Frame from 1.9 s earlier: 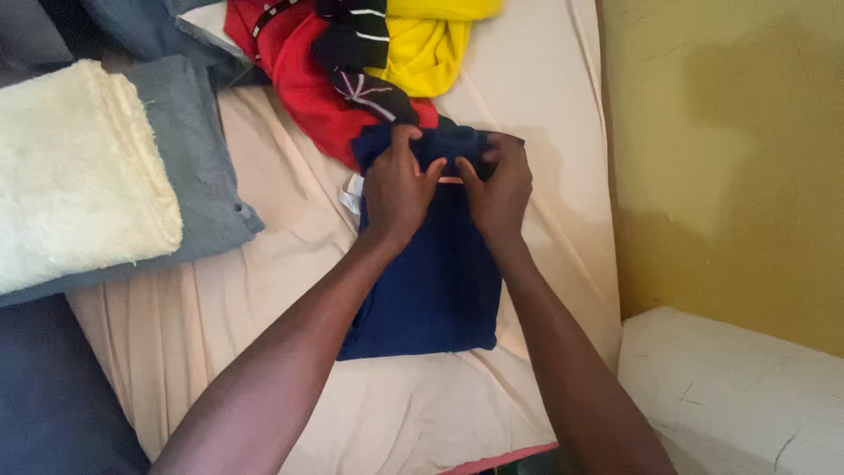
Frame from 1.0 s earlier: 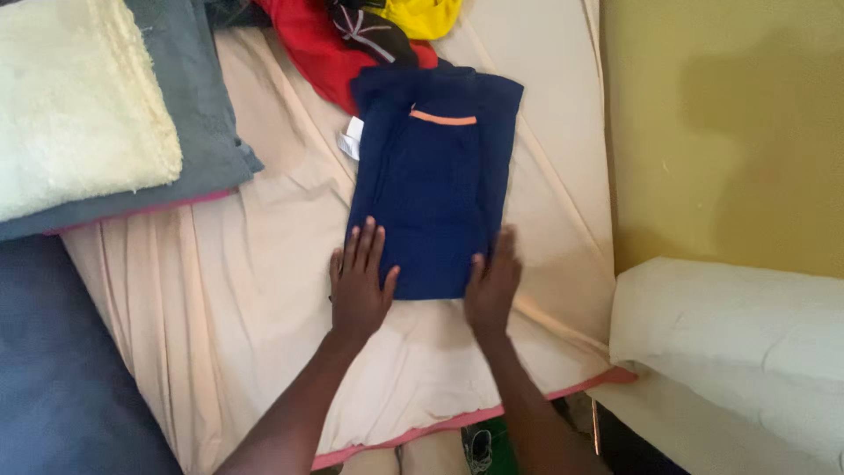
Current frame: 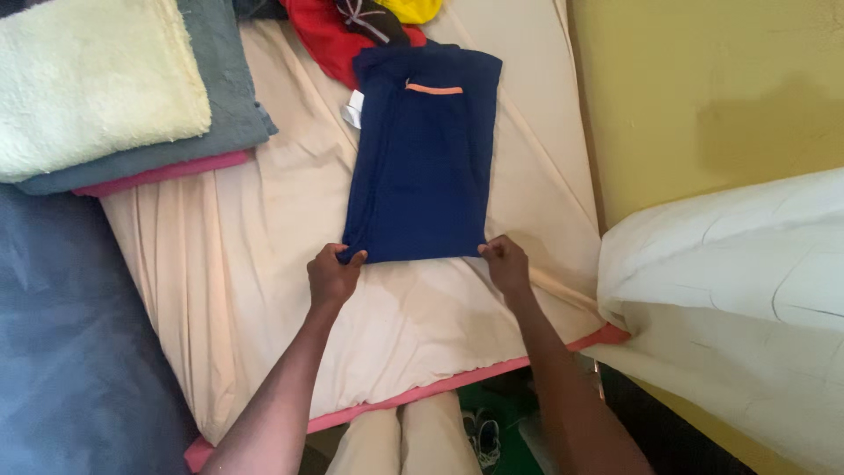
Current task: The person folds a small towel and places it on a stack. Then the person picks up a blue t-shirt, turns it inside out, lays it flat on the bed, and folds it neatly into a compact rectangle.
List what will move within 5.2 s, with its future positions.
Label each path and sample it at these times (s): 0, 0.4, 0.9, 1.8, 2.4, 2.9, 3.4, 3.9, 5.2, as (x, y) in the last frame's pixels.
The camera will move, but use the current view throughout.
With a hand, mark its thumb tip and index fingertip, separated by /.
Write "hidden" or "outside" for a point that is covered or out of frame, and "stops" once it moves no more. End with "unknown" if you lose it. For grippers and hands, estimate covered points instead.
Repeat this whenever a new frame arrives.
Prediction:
navy blue t-shirt: (423, 158) (431, 161) (431, 161) (436, 155) (428, 190) (427, 305) (428, 275) (423, 252) (430, 244)
left hand: (364, 253)/(345, 250) (412, 250)/(400, 198) (422, 249)/(405, 158) (408, 215)/(353, 185) (379, 265)/(370, 270) (387, 380)/(365, 366) (357, 276)/(368, 274) (358, 235)/(361, 242) (360, 297)/(354, 304)
right hand: (478, 245)/(485, 251) (436, 225)/(435, 199) (424, 142)/(424, 103) (475, 196)/(514, 194) (474, 255)/(475, 251) (483, 357)/(510, 339) (479, 280)/(485, 257) (476, 212)/(483, 205) (503, 268)/(508, 270)

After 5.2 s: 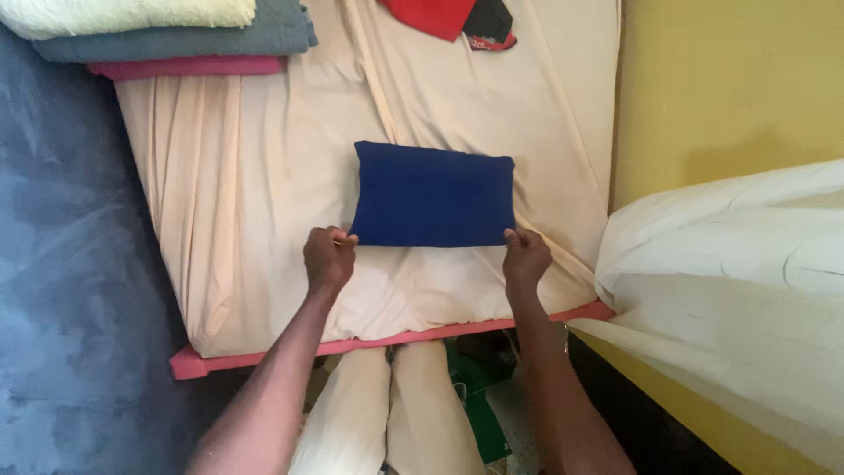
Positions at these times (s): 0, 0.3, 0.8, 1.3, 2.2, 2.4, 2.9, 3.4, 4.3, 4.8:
left hand: (355, 237)/(348, 243) (362, 234)/(348, 232) (450, 196)/(440, 138) (418, 213)/(407, 186) (444, 205)/(441, 157) (429, 188)/(428, 159) (427, 182)/(389, 146) (428, 189)/(396, 147) (432, 226)/(413, 164) (415, 242)/(410, 173)
right hand: (504, 231)/(507, 234) (500, 233)/(506, 231) (484, 175)/(518, 160) (487, 195)/(487, 186) (475, 161)/(494, 145) (431, 180)/(438, 158) (451, 163)/(471, 131) (465, 156)/(493, 127) (433, 189)/(466, 155) (440, 175)/(475, 131)

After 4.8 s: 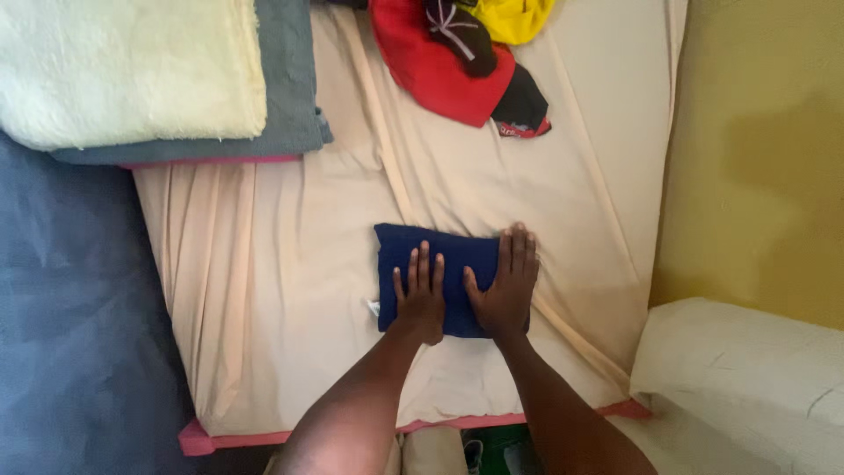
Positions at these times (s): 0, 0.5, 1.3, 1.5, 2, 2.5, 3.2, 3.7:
navy blue t-shirt: (454, 282) (454, 282) (468, 293) (468, 268) (460, 241) (456, 247) (455, 234) (455, 234)
left hand: (436, 323)/(435, 250) (430, 313)/(433, 256) (440, 275)/(430, 244) (441, 241)/(427, 218) (413, 246)/(386, 246) (396, 276)/(373, 258) (462, 275)/(429, 185) (454, 286)/(431, 180)
right hand: (466, 265)/(508, 224) (464, 285)/(511, 231) (544, 265)/(551, 241) (535, 236)/(539, 220) (523, 252)/(533, 262) (511, 280)/(526, 274) (470, 226)/(504, 195) (480, 227)/(522, 197)

